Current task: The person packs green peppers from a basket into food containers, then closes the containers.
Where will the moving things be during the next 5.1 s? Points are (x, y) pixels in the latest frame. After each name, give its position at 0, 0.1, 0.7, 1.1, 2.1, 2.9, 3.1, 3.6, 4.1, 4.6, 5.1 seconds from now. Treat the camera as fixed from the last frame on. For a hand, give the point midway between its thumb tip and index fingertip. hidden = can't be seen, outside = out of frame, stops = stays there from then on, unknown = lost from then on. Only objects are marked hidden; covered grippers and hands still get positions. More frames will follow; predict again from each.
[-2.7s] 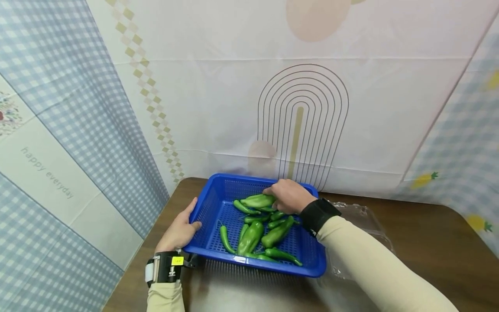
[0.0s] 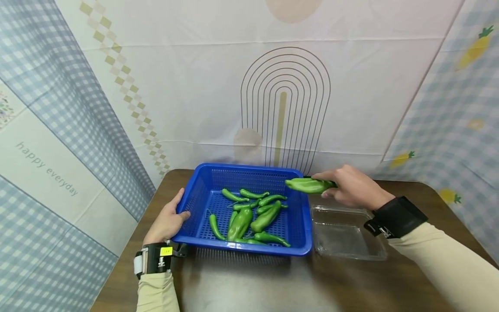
large light green pepper: (310, 185) (312, 186) (325, 190) (332, 194) (343, 201) (343, 206) (342, 209) (341, 211) (341, 214) stops
right hand: (319, 187) (322, 188) (333, 192) (340, 196) (351, 204) (351, 208) (350, 210) (350, 212) (350, 215) stops

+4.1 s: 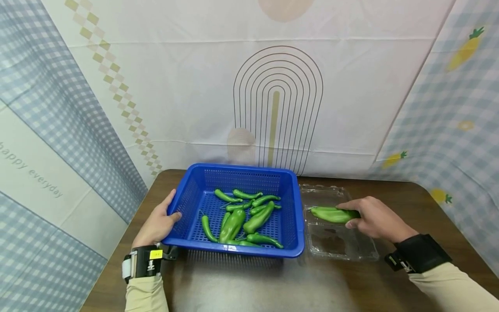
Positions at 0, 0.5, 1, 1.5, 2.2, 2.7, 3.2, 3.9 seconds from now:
large light green pepper: (334, 215) (334, 218) (333, 219) (333, 222) (332, 224) (331, 224) (331, 227) (330, 229)
right hand: (343, 216) (343, 218) (342, 219) (341, 221) (339, 224) (339, 225) (339, 228) (338, 231)

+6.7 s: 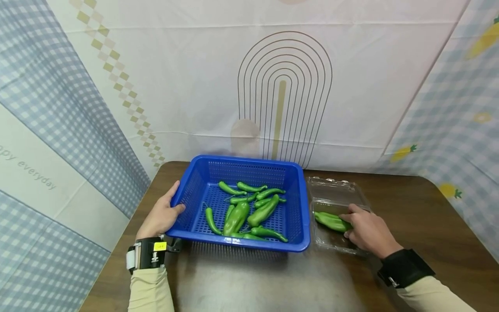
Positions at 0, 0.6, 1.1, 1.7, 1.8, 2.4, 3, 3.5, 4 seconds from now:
right hand: (344, 224) (344, 224) (340, 210) (302, 168) (293, 170) (276, 197) (274, 203) (246, 213) (244, 214)

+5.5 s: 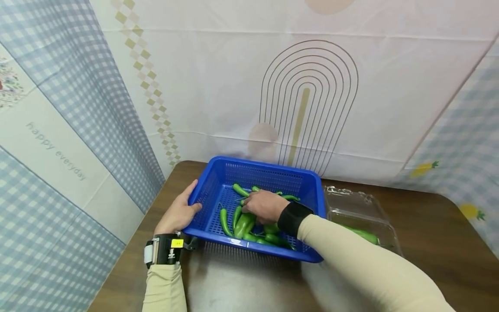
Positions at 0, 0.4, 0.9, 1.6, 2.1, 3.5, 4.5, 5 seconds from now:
plump glossy green pepper: (245, 224) (241, 220) (256, 201) (295, 189) (315, 192) (354, 212) (354, 223) (353, 224)
right hand: (254, 220) (254, 218) (271, 205) (314, 198) (335, 203) (373, 225) (373, 235) (370, 236)

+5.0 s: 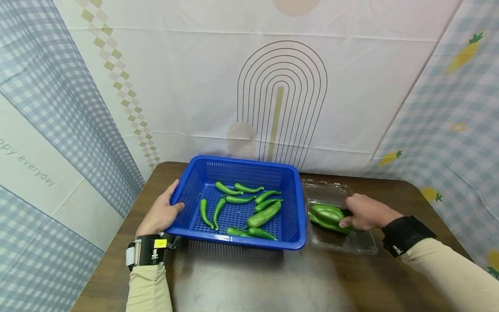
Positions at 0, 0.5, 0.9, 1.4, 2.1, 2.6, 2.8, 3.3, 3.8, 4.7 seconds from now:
right hand: (345, 223) (345, 224) (343, 224) (337, 217) (336, 217) (335, 216) (335, 216) (333, 215) (332, 214) (329, 210)

